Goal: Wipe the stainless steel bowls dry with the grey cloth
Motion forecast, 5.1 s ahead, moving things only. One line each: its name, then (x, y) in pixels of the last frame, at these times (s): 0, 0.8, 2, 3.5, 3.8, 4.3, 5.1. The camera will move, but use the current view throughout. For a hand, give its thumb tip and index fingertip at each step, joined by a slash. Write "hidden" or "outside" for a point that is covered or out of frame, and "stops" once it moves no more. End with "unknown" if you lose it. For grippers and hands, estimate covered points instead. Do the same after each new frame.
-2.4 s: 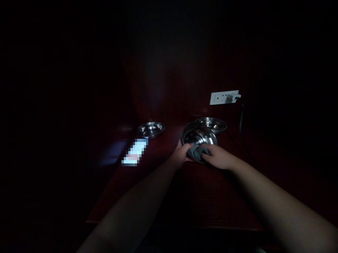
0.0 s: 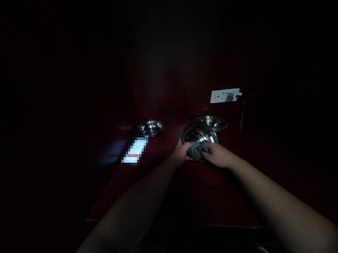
grey cloth: (199, 150) (199, 150) (198, 150) (199, 150) (198, 146) (197, 136) (201, 137)
left hand: (193, 143)/(190, 136) (193, 143)/(190, 135) (193, 143)/(190, 136) (193, 141)/(193, 137) (200, 147)/(194, 136) (201, 147)/(196, 136) (198, 148)/(194, 136)
right hand: (202, 153)/(199, 155) (202, 154)/(200, 156) (201, 153)/(199, 155) (201, 153)/(198, 154) (198, 149)/(194, 152) (204, 152)/(192, 141) (206, 147)/(203, 139)

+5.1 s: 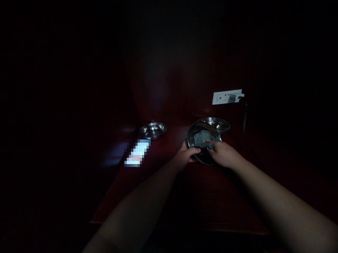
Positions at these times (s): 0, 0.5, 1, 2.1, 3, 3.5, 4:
deep stainless steel bowl: (204, 142) (199, 138) (204, 140) (204, 144) (207, 147) (203, 144) (205, 144)
grey cloth: (203, 139) (197, 146) (199, 155) (204, 139) (201, 142) (201, 152) (201, 153)
left hand: (200, 150)/(196, 138) (189, 137)/(191, 136) (193, 140)/(197, 140) (196, 145)/(196, 139) (195, 144)/(197, 140) stops
right hand: (208, 148)/(205, 141) (203, 153)/(195, 149) (200, 154)/(190, 148) (208, 149)/(201, 141) (202, 151)/(193, 142) (199, 154)/(195, 157) (200, 159)/(197, 155)

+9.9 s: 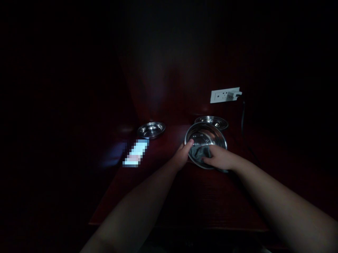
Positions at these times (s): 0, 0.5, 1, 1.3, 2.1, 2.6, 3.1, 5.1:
deep stainless steel bowl: (206, 145) (206, 145) (206, 145) (205, 145) (205, 145) (206, 144) (210, 148) (193, 137)
grey cloth: (201, 153) (201, 153) (201, 153) (201, 152) (202, 152) (200, 149) (208, 136) (195, 147)
left hand: (192, 140)/(196, 140) (192, 140)/(196, 140) (192, 139)/(197, 141) (192, 139)/(197, 141) (193, 141)/(195, 139) (205, 152)/(201, 138) (209, 156)/(201, 139) (181, 134)/(186, 135)
right hand: (203, 159)/(198, 155) (202, 159)/(198, 154) (202, 158)/(198, 154) (202, 158)/(198, 155) (200, 160)/(197, 153) (199, 156)/(197, 155) (210, 141)/(202, 135) (200, 152)/(193, 154)

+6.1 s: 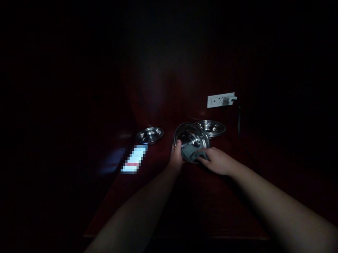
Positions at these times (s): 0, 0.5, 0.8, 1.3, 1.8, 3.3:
right hand: (198, 158)/(196, 160) (199, 157)/(195, 158) (198, 159)/(194, 161) (198, 158)/(197, 160) (198, 159)/(195, 161) (204, 148)/(198, 162)

